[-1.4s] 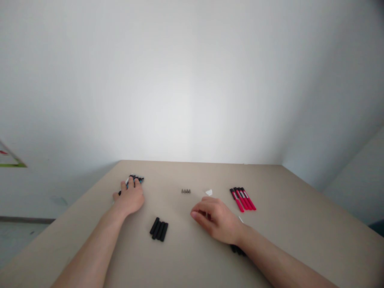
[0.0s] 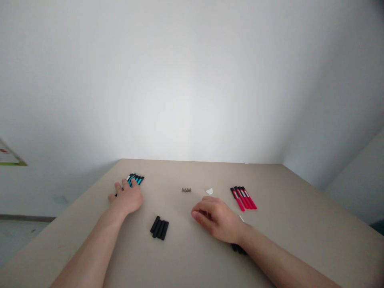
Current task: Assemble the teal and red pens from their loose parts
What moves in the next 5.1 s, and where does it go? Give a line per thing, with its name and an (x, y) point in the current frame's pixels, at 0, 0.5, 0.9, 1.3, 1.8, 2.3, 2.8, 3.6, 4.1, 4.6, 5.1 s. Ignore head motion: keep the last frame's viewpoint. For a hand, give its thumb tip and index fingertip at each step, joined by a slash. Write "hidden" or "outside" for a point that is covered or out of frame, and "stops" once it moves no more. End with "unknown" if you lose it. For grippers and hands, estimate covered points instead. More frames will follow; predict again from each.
white and black pen: (123, 186) (122, 187) (122, 186) (122, 187) (128, 180) hidden hidden (131, 180) (121, 190) stops
left hand: (133, 192)/(132, 181) (132, 190)/(132, 180) (132, 190)/(131, 180) (135, 190)/(132, 181) (139, 185)/(132, 182) (140, 186)/(133, 181) (136, 187)/(131, 181) (138, 187)/(138, 183) (144, 178)/(148, 172) (157, 178)/(163, 178) (165, 182)/(170, 183)
right hand: (195, 214)/(194, 219) (195, 214)/(194, 219) (195, 214)/(194, 219) (195, 214)/(194, 219) (197, 213)/(196, 218) (198, 214)/(197, 219) (193, 212)/(192, 217) (200, 210)/(198, 215) (234, 194)/(231, 191) (236, 194)/(233, 193) (239, 195)/(233, 193)

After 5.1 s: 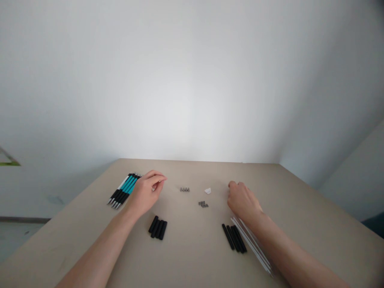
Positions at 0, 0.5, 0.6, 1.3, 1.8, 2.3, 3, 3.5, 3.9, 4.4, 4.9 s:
red pen barrel: hidden (208, 190) (199, 197) (188, 192) (180, 189) (177, 190) (178, 192) stops
white ink refill: hidden hidden hidden hidden hidden hidden (253, 241) (247, 235) (235, 221) (232, 216) (233, 216)
left hand: (163, 181)/(167, 182) (176, 191)/(179, 184) (184, 199)/(186, 186) (181, 193)/(184, 193) (177, 191)/(179, 197) (176, 192)/(180, 194) (176, 195)/(181, 197) (177, 194)/(180, 195) (177, 194)/(182, 195) stops
right hand: (236, 194)/(231, 191) (211, 190)/(203, 183) (203, 197)/(193, 189) (199, 198)/(193, 195) (209, 191)/(203, 190) (223, 207)/(220, 210) (248, 222)/(245, 226) (238, 219)/(241, 224) (227, 205)/(226, 209) (221, 196)/(218, 198) (212, 191)/(208, 191)

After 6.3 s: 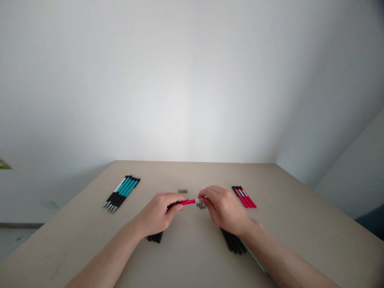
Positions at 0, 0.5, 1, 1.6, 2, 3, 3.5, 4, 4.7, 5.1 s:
red pen barrel: (183, 203) (183, 203) (178, 194) (182, 200) (182, 202) (174, 192) (169, 195) (158, 193) hidden hidden
white ink refill: hidden hidden (231, 219) (206, 198) (197, 203) (172, 180) (170, 178) (158, 178) (181, 194) (183, 197)
left hand: (182, 205)/(189, 203) (181, 204)/(187, 208) (179, 197)/(180, 200) (179, 202)/(184, 204) (179, 204)/(186, 207) (176, 190)/(179, 195) (169, 181)/(174, 183) (159, 172)/(163, 177) (181, 195)/(175, 208) (182, 199)/(177, 210)
right hand: (203, 199)/(200, 202) (202, 200)/(191, 195) (223, 203)/(226, 206) (210, 197)/(209, 202) (202, 201)/(201, 206) (209, 193)/(205, 190) (208, 198)/(204, 200) (206, 200)/(203, 203) (207, 205)/(205, 209) (207, 208)/(206, 211)

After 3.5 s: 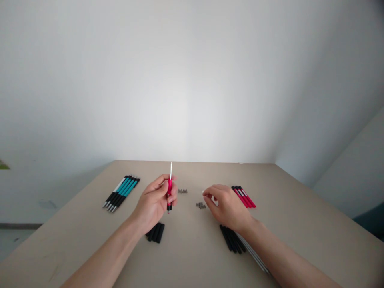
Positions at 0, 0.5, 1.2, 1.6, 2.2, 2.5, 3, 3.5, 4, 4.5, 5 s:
red pen barrel: (170, 194) (159, 192) hidden hidden hidden hidden hidden (175, 211) stops
white ink refill: (171, 177) (159, 177) (182, 193) (184, 196) (184, 200) (185, 201) (185, 204) (184, 207) (188, 204) stops
small metal spring: hidden hidden hidden (203, 208) (202, 207) (200, 200) (197, 201) (190, 207) (191, 203) stops
black lower pen barrel: (226, 238) (226, 238) (226, 238) (226, 238) (226, 238) (226, 238) (226, 238) (226, 238) (226, 238) (218, 225) (205, 201)
left hand: (170, 180)/(174, 182) (159, 171)/(163, 176) (182, 194)/(176, 207) (183, 198)/(177, 209) (183, 200)/(177, 212) (183, 201)/(177, 213) (184, 204)/(177, 214) (188, 210)/(186, 217) (188, 204)/(181, 216) stops
right hand: (208, 197)/(204, 200) (206, 199)/(203, 202) (207, 204)/(205, 208) (208, 207)/(206, 210) (206, 205)/(207, 211) (204, 199)/(203, 202) (201, 199)/(201, 204) (195, 206)/(195, 209) (220, 216)/(223, 221) (212, 212)/(214, 218) (205, 199)/(202, 202)

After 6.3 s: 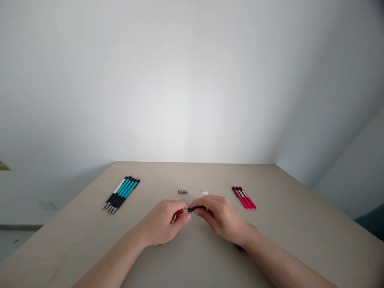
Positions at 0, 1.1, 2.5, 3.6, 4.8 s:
right hand: (196, 211)/(190, 210) (198, 209)/(194, 211) (197, 211)/(197, 215) (195, 211)/(194, 213) (196, 212)/(194, 212)

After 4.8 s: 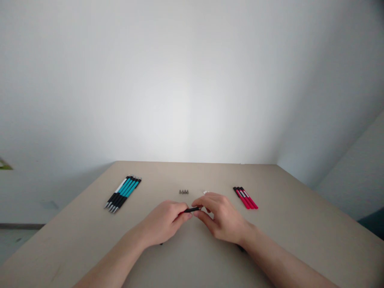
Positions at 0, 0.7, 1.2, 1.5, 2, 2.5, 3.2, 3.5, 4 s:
red pen barrel: (179, 214) (180, 214) hidden hidden hidden hidden (170, 209) stops
black lower pen barrel: (191, 210) (192, 210) (190, 211) (190, 211) (190, 210) (188, 205) (181, 209) stops
black rubber grip: hidden hidden hidden hidden hidden (164, 239) (164, 239) (164, 239) (187, 228)
left hand: (190, 214)/(183, 226) (190, 214)/(184, 227) (191, 214)/(184, 227) (191, 213)/(184, 227) (192, 213)/(183, 226) (187, 208)/(182, 218) (179, 208)/(171, 221) (179, 208)/(171, 223) (180, 207)/(173, 218)
right hand: (197, 212)/(194, 212) (195, 214)/(193, 214) (195, 214)/(194, 215) (195, 214)/(194, 216) (195, 213)/(196, 216) (193, 213)/(195, 214) (196, 211)/(204, 224) (198, 210)/(210, 224) (197, 229)/(185, 226)

